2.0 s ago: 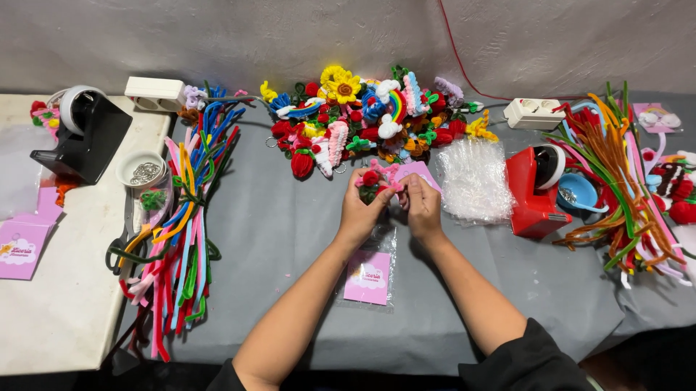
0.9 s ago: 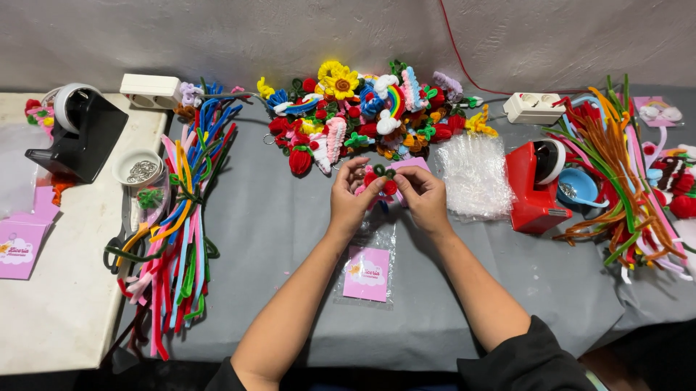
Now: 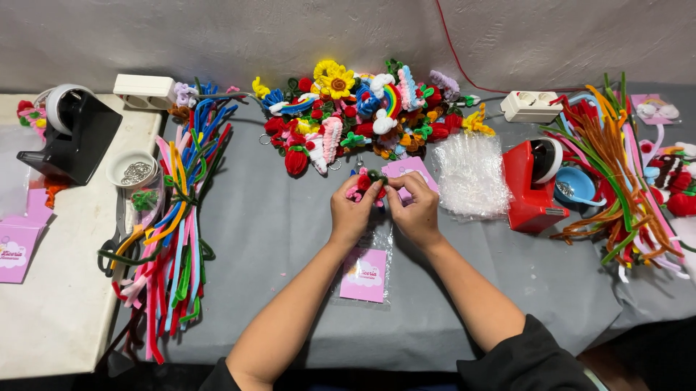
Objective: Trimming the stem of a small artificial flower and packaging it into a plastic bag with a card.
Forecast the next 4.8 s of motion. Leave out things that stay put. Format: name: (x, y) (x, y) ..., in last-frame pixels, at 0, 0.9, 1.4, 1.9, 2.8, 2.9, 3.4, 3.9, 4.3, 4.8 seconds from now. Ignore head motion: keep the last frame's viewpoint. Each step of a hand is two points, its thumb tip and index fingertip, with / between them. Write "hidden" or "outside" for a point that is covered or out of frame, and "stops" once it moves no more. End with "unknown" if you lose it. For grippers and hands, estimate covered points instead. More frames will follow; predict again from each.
small red, pink and green pipe-cleaner flower: (368, 185) (369, 181) (364, 183) (364, 181) (366, 182) (368, 183) (377, 183) (384, 193) (380, 185) (383, 187)
left hand: (381, 180)/(377, 183) (386, 184)/(377, 174) (387, 183)/(380, 182) (386, 181)/(378, 181) (383, 180)/(377, 186) (376, 178)/(372, 180) (371, 174)/(377, 176) (381, 181)/(382, 174) (369, 175)/(370, 172) (376, 177)/(377, 169)
right hand: (386, 186)/(386, 185) (389, 178)/(387, 169) (385, 188)/(385, 183) (389, 182)/(385, 175) (390, 186)/(389, 200) (393, 184)/(383, 194) (391, 180)/(386, 180) (389, 178)/(390, 175) (388, 178)/(389, 166) (391, 178)/(390, 171)

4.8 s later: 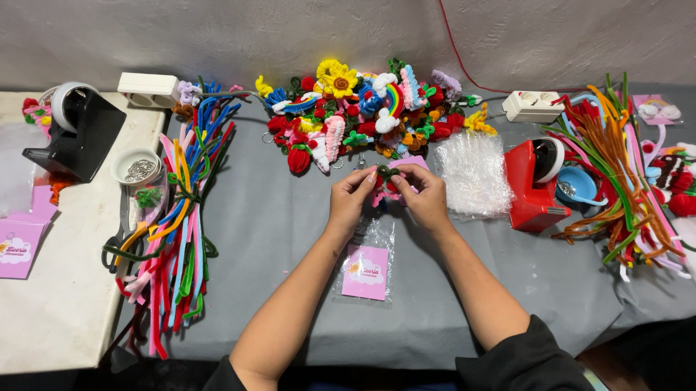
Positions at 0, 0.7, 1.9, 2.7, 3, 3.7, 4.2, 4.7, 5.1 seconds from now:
left hand: (378, 175)/(379, 167) (372, 170)/(373, 163) (385, 177)/(382, 167) (389, 185)/(382, 183) (382, 181)/(373, 178) (386, 176)/(381, 176) (379, 175)/(376, 179) (386, 178)/(381, 179) (375, 172)/(367, 171)
right hand: (393, 175)/(392, 169) (405, 170)/(396, 143) (394, 178)/(394, 178) (390, 180)/(395, 160) (394, 174)/(391, 164) (391, 183)/(392, 193) (387, 183)/(387, 181) stops

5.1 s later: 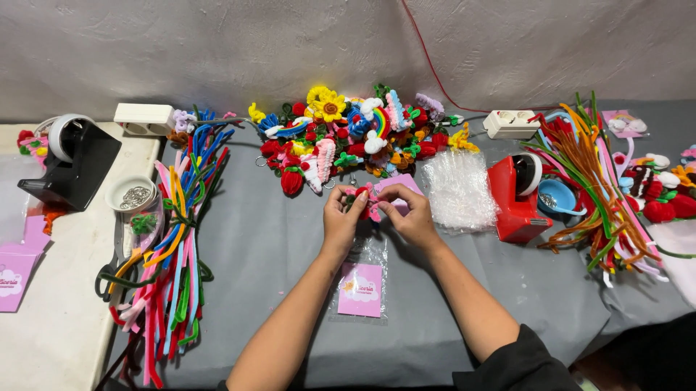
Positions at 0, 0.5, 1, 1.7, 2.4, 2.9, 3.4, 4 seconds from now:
left hand: (365, 191)/(357, 191) (371, 192)/(366, 193) (376, 197)/(367, 192) (370, 201)/(365, 194) (371, 196)/(368, 193) (364, 195)/(368, 183) (367, 194)/(372, 194) (371, 200)/(372, 196)
right hand: (375, 203)/(376, 197) (376, 201)/(375, 197) (377, 198)/(376, 196) (378, 197)/(378, 212) (383, 197)/(380, 200) (381, 196)/(381, 197) (376, 202)/(374, 196) (378, 199)/(384, 204)

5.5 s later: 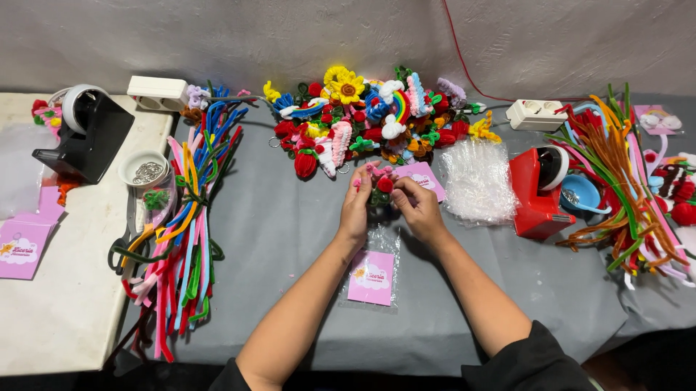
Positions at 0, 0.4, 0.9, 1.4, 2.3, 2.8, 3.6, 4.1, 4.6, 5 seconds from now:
small red, pink and green pipe-cleaner flower: (380, 184) (378, 185) (382, 184) (390, 191) (386, 176) (390, 189) (392, 189) (396, 193) stops
left hand: (363, 170)/(375, 161) (392, 182)/(386, 175) (390, 191)/(377, 175) (396, 193)/(391, 180) (382, 179)/(375, 166) (392, 185)/(386, 170) (384, 179)/(383, 175) (386, 184)/(386, 183) (382, 189)/(385, 185) (380, 183)/(378, 174)
right hand: (392, 187)/(388, 193) (398, 184)/(389, 195) (408, 175)/(399, 184) (406, 178)/(404, 174) (397, 185)/(398, 179) (398, 183)/(397, 176) (398, 180)/(396, 176) (397, 183)/(396, 190) (400, 182)/(398, 182) (406, 181)/(408, 175)

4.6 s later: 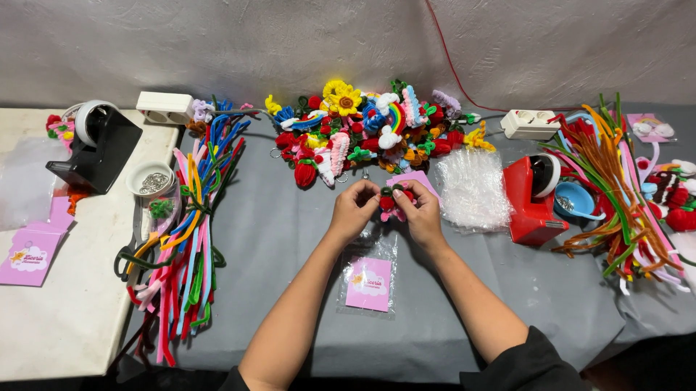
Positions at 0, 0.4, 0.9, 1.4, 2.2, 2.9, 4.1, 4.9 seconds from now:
small red, pink and green pipe-cleaner flower: (391, 202) (396, 201) (386, 218) (399, 210) (400, 207) (390, 225) (398, 223) (399, 216)
clear plastic bag with pink card: (370, 279) (370, 279) (370, 279) (370, 279) (370, 268) (368, 251) (382, 250) (389, 266)
left hand: (378, 197)/(381, 193) (376, 191)/(374, 182) (380, 191)/(378, 187) (373, 196)/(377, 199) (365, 243)/(362, 229) (374, 214)/(368, 213) (373, 209)/(376, 212) (388, 223)/(392, 226)
right hand: (395, 190)/(394, 190) (401, 189)/(404, 183) (379, 202)/(378, 196) (397, 188)/(396, 187) (403, 184)/(401, 187) (382, 205)/(381, 207) (395, 205)/(394, 206) (390, 195)/(391, 194)

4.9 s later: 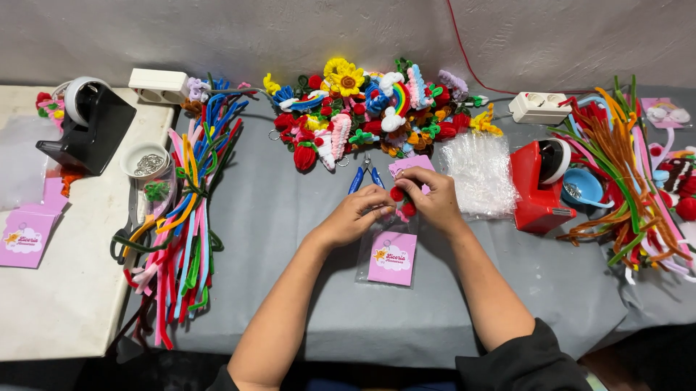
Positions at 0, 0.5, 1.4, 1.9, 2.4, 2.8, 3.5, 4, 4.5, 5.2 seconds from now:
small red, pink and green pipe-cleaner flower: (401, 201) (397, 217) (394, 212) (389, 205) (387, 204) (388, 193) (387, 205) (389, 209) (385, 217) (384, 213)
clear plastic bag with pink card: (390, 252) (383, 250) (377, 247) (374, 243) (376, 235) (377, 222) (381, 220) stops
left hand: (390, 208)/(394, 210) (389, 205)/(394, 207) (388, 205)/(386, 204) (383, 196)/(379, 196) (382, 198)/(377, 180) (384, 208)/(379, 173) (388, 204)/(395, 182) (384, 193)/(396, 182) (382, 192)/(395, 184) (380, 187)/(394, 177)
right hand: (393, 178)/(394, 178) (390, 187)/(388, 185) (399, 185)/(392, 181) (381, 204)/(376, 177) (391, 197)/(379, 181) (401, 181)/(395, 173) (387, 193)/(392, 188) (384, 202)/(388, 185) (385, 197)/(387, 181) (396, 185)/(409, 179)

